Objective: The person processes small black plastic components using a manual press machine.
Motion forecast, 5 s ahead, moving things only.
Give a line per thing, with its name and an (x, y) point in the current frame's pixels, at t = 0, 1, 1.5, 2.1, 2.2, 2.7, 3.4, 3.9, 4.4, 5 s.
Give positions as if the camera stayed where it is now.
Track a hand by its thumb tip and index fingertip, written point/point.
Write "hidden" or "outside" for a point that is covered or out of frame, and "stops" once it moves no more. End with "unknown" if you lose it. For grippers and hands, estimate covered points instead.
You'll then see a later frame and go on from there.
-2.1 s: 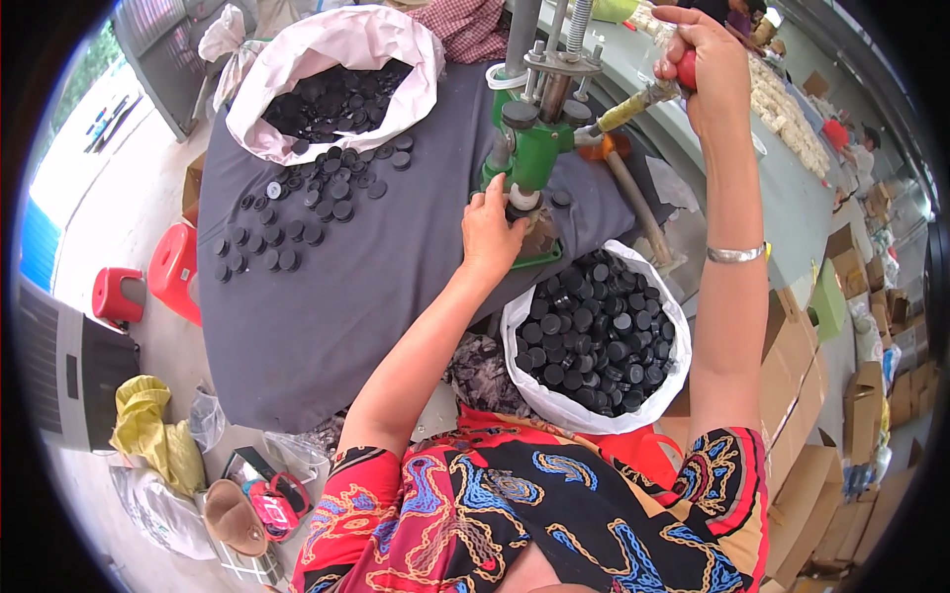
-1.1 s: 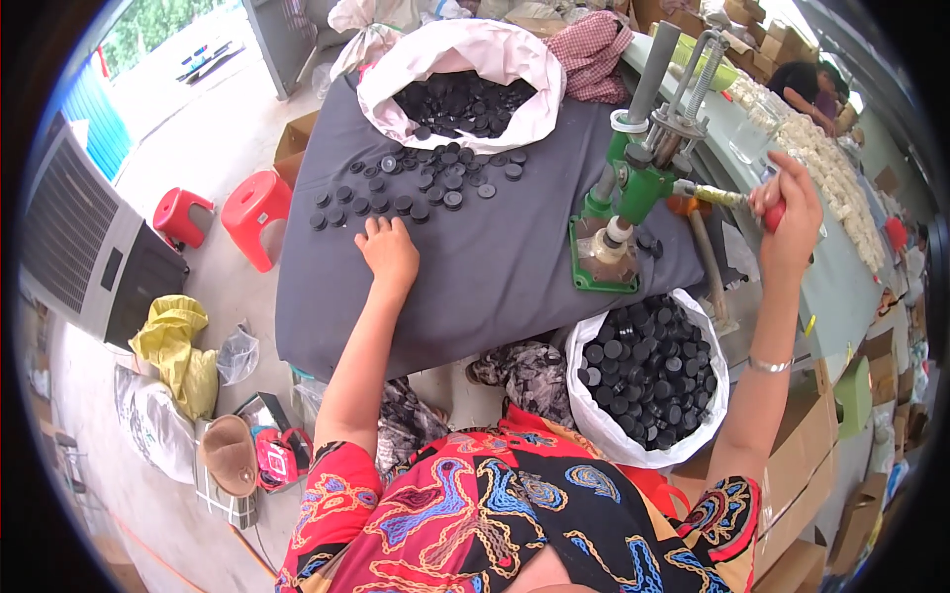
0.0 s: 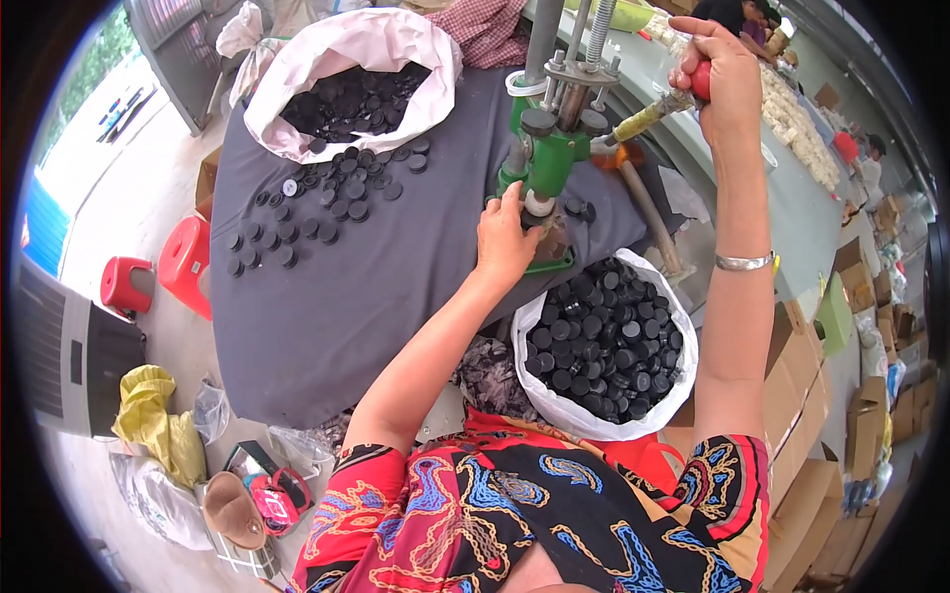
press lever with red knob: (653, 114) (654, 202) (654, 120) (654, 117) (656, 117) (651, 187) (656, 156) (661, 128) (657, 121) (643, 206)
black plastic cap: (328, 231) (348, 238) (358, 242) (529, 220) (531, 218) (525, 220) hidden hidden hidden hidden
black plastic cap: (287, 256) (287, 256) (287, 256) (287, 256) (287, 256) (287, 256) (287, 255) (380, 234) (530, 220) (523, 221)
left hand: (535, 230)/(518, 185) (347, 233)/(334, 213) (367, 248)/(356, 226) (532, 234)/(517, 186) (535, 230)/(517, 181) (534, 227)/(510, 178) (293, 259)/(275, 246) (388, 245)/(371, 218) (530, 234)/(516, 191) (528, 227)/(506, 182)
right hand: (699, 40)/(671, 22) (714, 211)/(696, 193) (702, 54)/(676, 37) (700, 49)/(672, 31) (702, 50)/(673, 32) (714, 194)/(693, 176) (714, 127)/(689, 106) (707, 70)/(678, 49) (702, 57)/(675, 39) (704, 220)/(684, 204)

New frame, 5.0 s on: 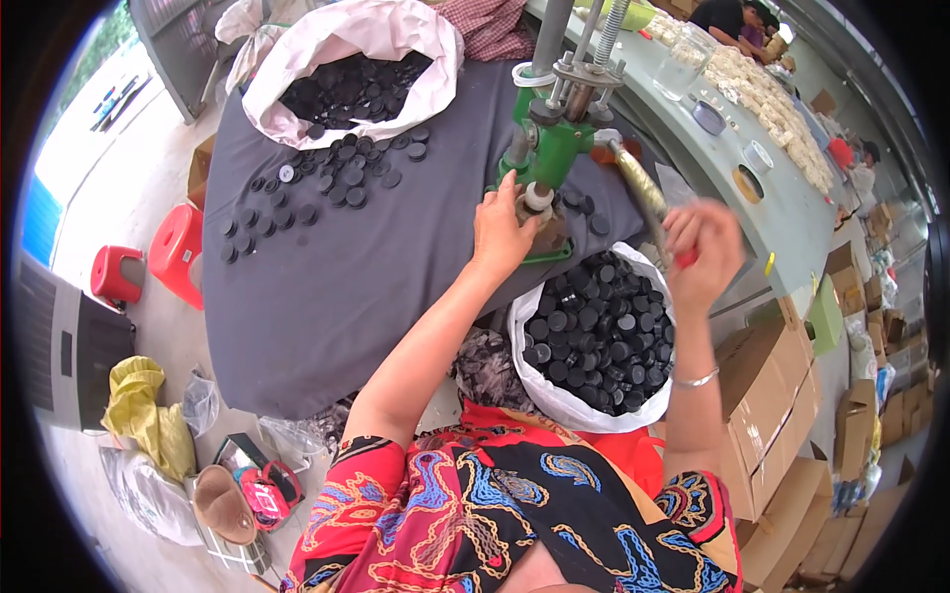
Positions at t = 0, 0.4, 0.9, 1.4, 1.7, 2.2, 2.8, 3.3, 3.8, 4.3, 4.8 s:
press lever with red knob: (650, 200) (656, 196) (667, 126) (662, 121) (665, 123) (669, 156) (643, 211) (639, 208) (665, 154) (638, 208) (667, 151)
black plastic cap: (307, 215) (316, 220) (327, 226) (489, 224) (533, 215) (535, 208) hidden hidden hidden hidden hidden
black plastic cap: (355, 197) (355, 197) (355, 197) (355, 197) (355, 197) (355, 197) hidden hidden (379, 203) (381, 209) (526, 219)
left hand: (530, 219)/(510, 173) (346, 218)/(335, 198) (332, 231)/(324, 217) (490, 238)/(477, 195) (533, 230)/(518, 179) (542, 215)/(514, 168) (386, 204)/(376, 180) (378, 212)/(376, 191) (385, 212)/(375, 195) (392, 212)/(375, 189) (528, 233)/(518, 188)
right hand: (709, 216)/(690, 200) (713, 216)/(697, 200) (715, 74)/(690, 54) (716, 64)/(689, 45) (717, 70)/(690, 48) (730, 134)/(708, 116) (685, 252)/(673, 240) (682, 247)/(671, 235) (723, 128)/(700, 113) (673, 252)/(665, 246) (725, 123)/(704, 106)

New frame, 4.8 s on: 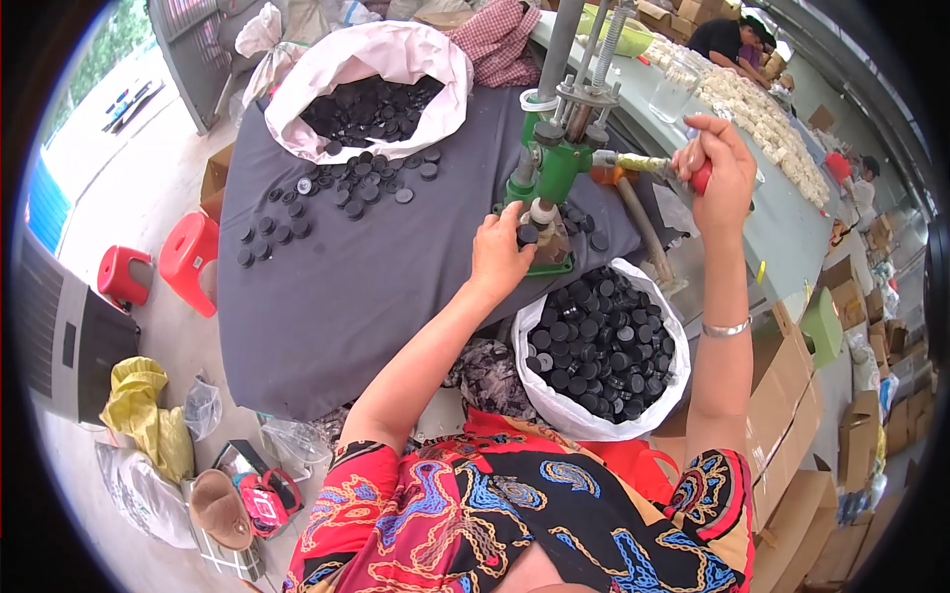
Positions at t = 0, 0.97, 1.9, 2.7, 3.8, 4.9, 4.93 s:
press lever with red knob: (653, 165) (636, 220) (651, 154) (654, 155) (649, 173) (651, 158) (649, 159)
black plastic cap: (355, 209) (355, 209) (373, 208) (536, 225) hidden hidden hidden
left hand: (529, 247)/(519, 205) (511, 234)/(498, 195) (384, 218)/(373, 199) (539, 235)/(521, 189) (353, 215)/(345, 194) (370, 221)/(362, 203) (370, 221)/(362, 203)
right hand: (705, 136)/(686, 121) (671, 265)/(660, 256) (702, 117)/(682, 102) (707, 117)/(684, 101) (704, 153)/(683, 141) (709, 125)/(687, 111) (709, 125)/(686, 110)

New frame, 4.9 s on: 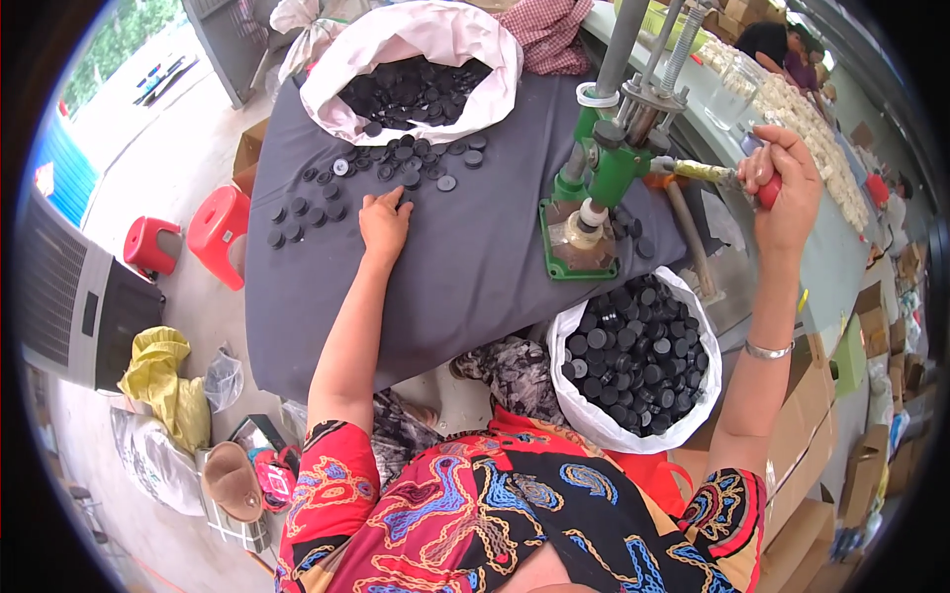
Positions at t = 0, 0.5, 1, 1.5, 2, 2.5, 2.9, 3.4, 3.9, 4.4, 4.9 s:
press lever with red knob: (712, 175) (712, 173) (714, 162) (715, 160) (714, 180) (685, 230) (712, 185) (719, 178) (716, 176) (716, 174) (707, 201)
black plastic cap: (404, 199) (403, 205) (470, 213) (580, 229) (582, 224) hidden hidden hidden hidden hidden hidden
black plastic cap: (294, 233) (294, 233) (294, 233) (294, 233) (294, 233) (294, 233) (294, 231) (309, 234) (493, 231) (588, 229) (584, 228)
left hand: (409, 207)/(402, 187) (407, 214)/(402, 192) (475, 221)/(469, 199) (578, 242)/(571, 196) (587, 232)/(573, 187) (504, 227)/(493, 191) (301, 237)/(291, 222) (316, 237)/(307, 225) (495, 245)/(484, 209) (582, 242)/(575, 198) (584, 234)/(568, 188)
right hand: (776, 147)/(755, 128) (766, 153)/(751, 131) (762, 117)/(743, 100) (766, 115)/(744, 96) (771, 162)/(753, 143) (718, 281)/(708, 269) (776, 174)/(759, 159) (781, 152)/(763, 135) (777, 146)/(759, 129) (775, 146)/(756, 128) (766, 212)/(749, 197)

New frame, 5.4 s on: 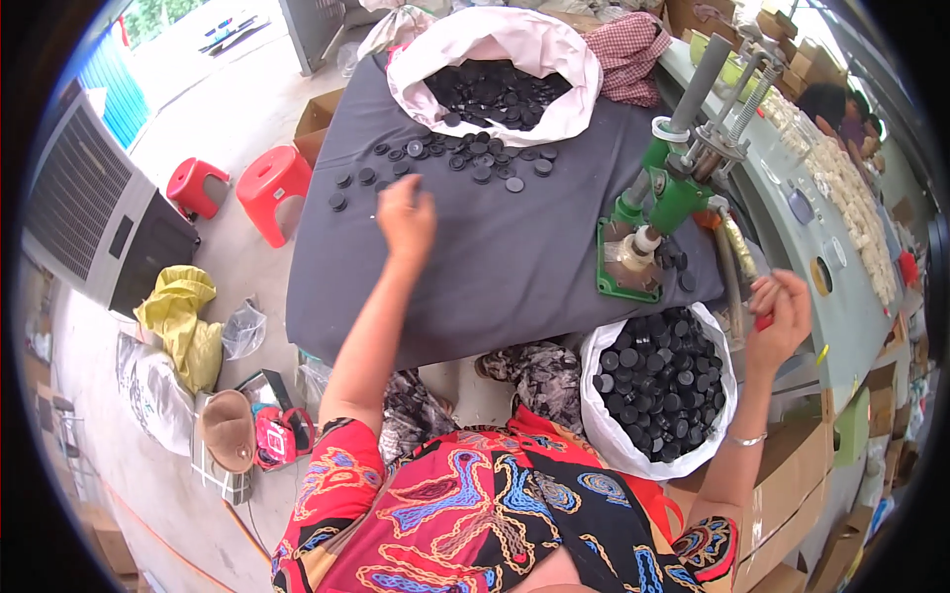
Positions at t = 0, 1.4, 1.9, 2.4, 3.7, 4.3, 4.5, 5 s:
press lever with red knob: (742, 255) (759, 212) (760, 220) (728, 263) (757, 202) (760, 205) (759, 204) (756, 230)
black plastic cap: (337, 202) (628, 251) (635, 249) hidden hidden hidden hidden hidden
black plastic cap: (343, 181) (343, 181) (343, 181) (343, 181) (335, 179) (625, 256) (631, 249) (632, 248)
left hand: (423, 199)/(416, 179) (620, 265)/(622, 216) (632, 255)/(625, 206) (555, 232)/(551, 195) (354, 178)/(336, 167) (618, 270)/(623, 228) (625, 263)/(626, 219) (630, 253)/(626, 209)
right hand: (782, 286)/(772, 271) (816, 193)/(801, 173) (814, 209)/(800, 189) (751, 315)/(743, 303) (807, 176)/(791, 158) (813, 177)/(797, 155) (814, 176)/(797, 155) (805, 233)/(791, 214)

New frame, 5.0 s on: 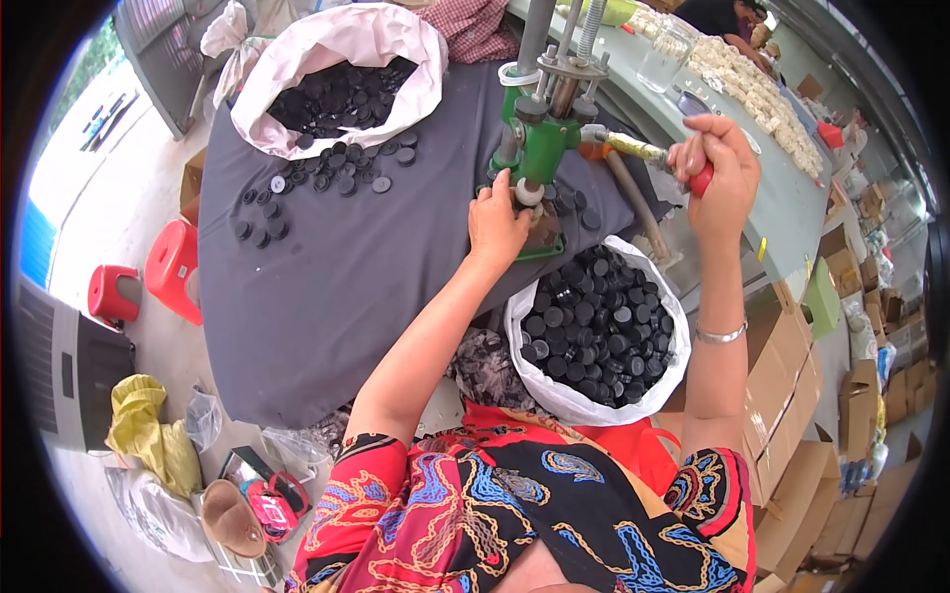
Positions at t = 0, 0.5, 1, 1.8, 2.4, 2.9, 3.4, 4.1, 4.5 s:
press lever with red knob: (647, 151) (628, 191) (646, 131) (645, 130) (646, 155) (630, 191) (646, 131) stops
black plastic cap: (261, 237) (261, 237) (260, 234) (515, 216) (522, 206) hidden hidden hidden hidden
black plastic cap: (278, 228) (278, 228) (278, 228) (278, 228) (278, 228) (278, 228) (280, 224) (285, 222) (483, 216)
left hand: (524, 213)/(505, 170) (402, 215)/(387, 187) (268, 242)/(250, 227) (517, 231)/(503, 183) (528, 212)/(500, 168) (382, 208)/(368, 184) (288, 231)/(271, 219) (292, 228)/(276, 217) (478, 231)/(470, 190)
right hand: (706, 138)/(684, 123) (677, 236)/(663, 226) (704, 94)/(682, 79) (705, 92)/(681, 76) (708, 144)/(687, 132) (683, 228)/(668, 218) (706, 92)/(685, 79) stops

